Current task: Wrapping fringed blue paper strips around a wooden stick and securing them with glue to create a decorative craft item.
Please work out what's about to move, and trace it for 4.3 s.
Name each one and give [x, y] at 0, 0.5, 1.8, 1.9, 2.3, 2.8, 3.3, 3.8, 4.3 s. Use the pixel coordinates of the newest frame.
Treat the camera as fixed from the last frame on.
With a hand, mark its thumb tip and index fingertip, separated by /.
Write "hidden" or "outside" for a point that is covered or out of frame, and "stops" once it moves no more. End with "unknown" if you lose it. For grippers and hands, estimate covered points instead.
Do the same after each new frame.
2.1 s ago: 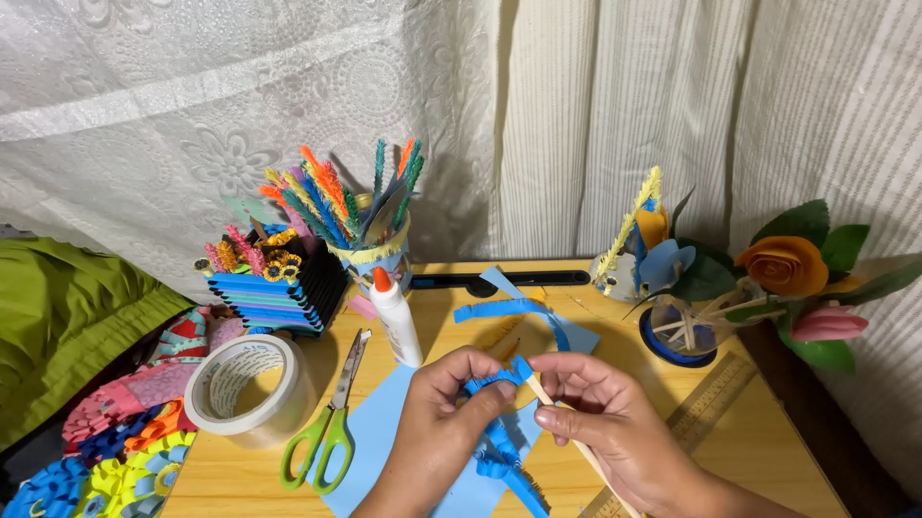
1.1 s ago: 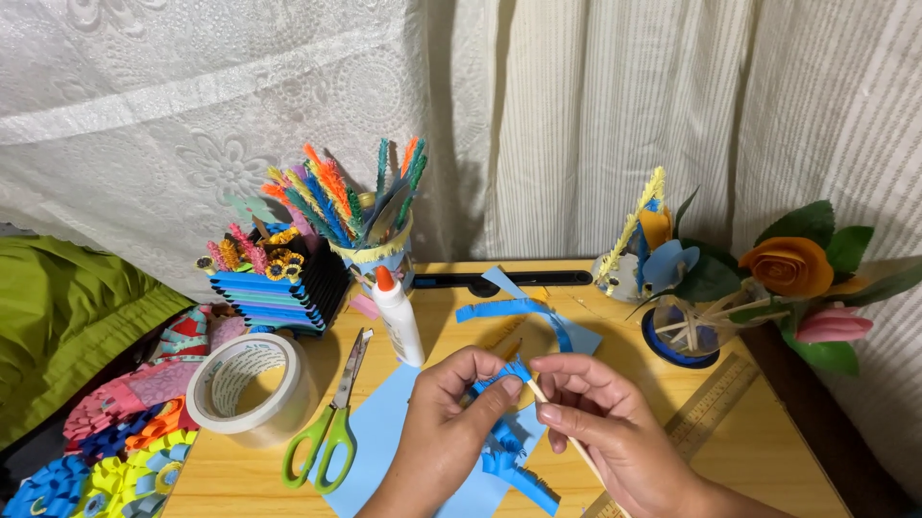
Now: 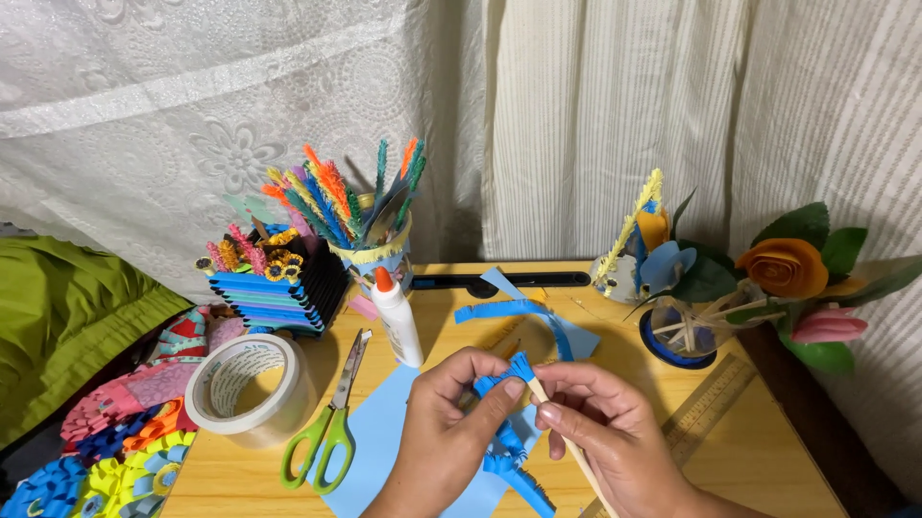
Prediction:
fringed blue paper strip: [506, 436] [505, 436] [505, 437] [504, 436] [505, 437] [504, 438] [502, 435] [501, 436] [489, 383]

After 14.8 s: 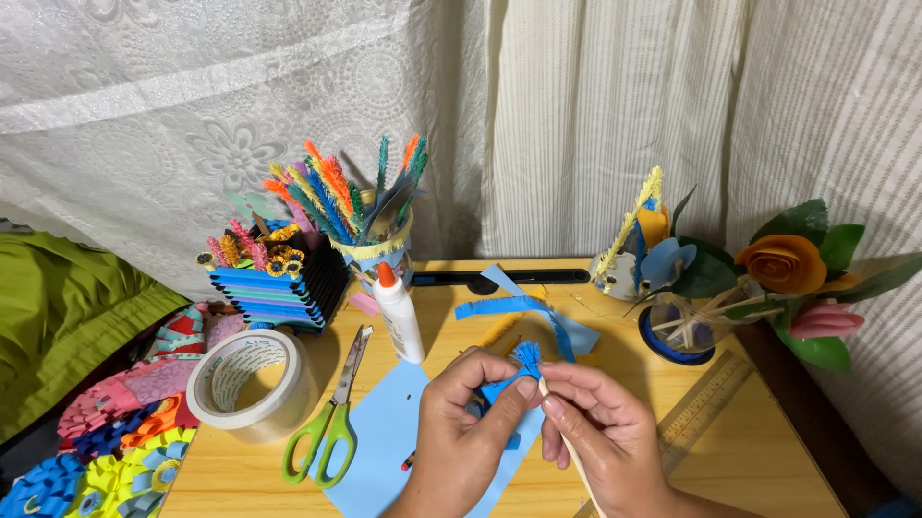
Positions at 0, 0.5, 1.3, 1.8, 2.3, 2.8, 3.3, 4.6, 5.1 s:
wooden stick: [566, 439] [566, 439] [568, 439] [567, 437] [556, 439] [555, 435] [553, 435] [546, 440] [551, 434]
fringed blue paper strip: [503, 384] [502, 383] [502, 384] [502, 381] [496, 377] [504, 374] [508, 374] [505, 373] [523, 401]
right hand: [553, 405]/[545, 369] [555, 403]/[542, 366] [544, 418]/[543, 370] [548, 412]/[544, 366] [538, 419]/[529, 366] [544, 412]/[539, 360] [544, 411]/[542, 359] [536, 418]/[529, 373] [546, 407]/[536, 366]

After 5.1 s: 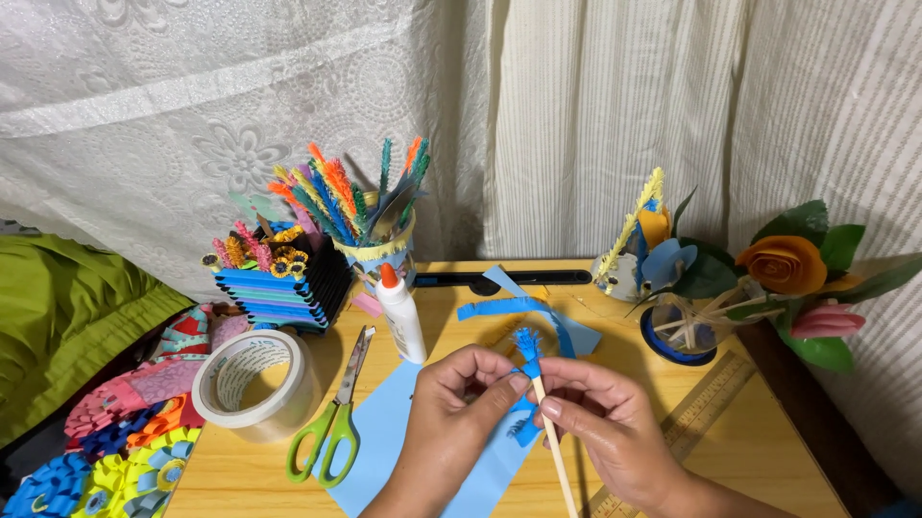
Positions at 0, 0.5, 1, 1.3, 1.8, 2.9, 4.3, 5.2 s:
wooden stick: [552, 433] [554, 432] [575, 434] [578, 434] [572, 437] stops
fringed blue paper strip: [524, 400] [520, 402] [523, 403] [519, 378] [506, 383] [509, 375] [511, 369] [513, 367]

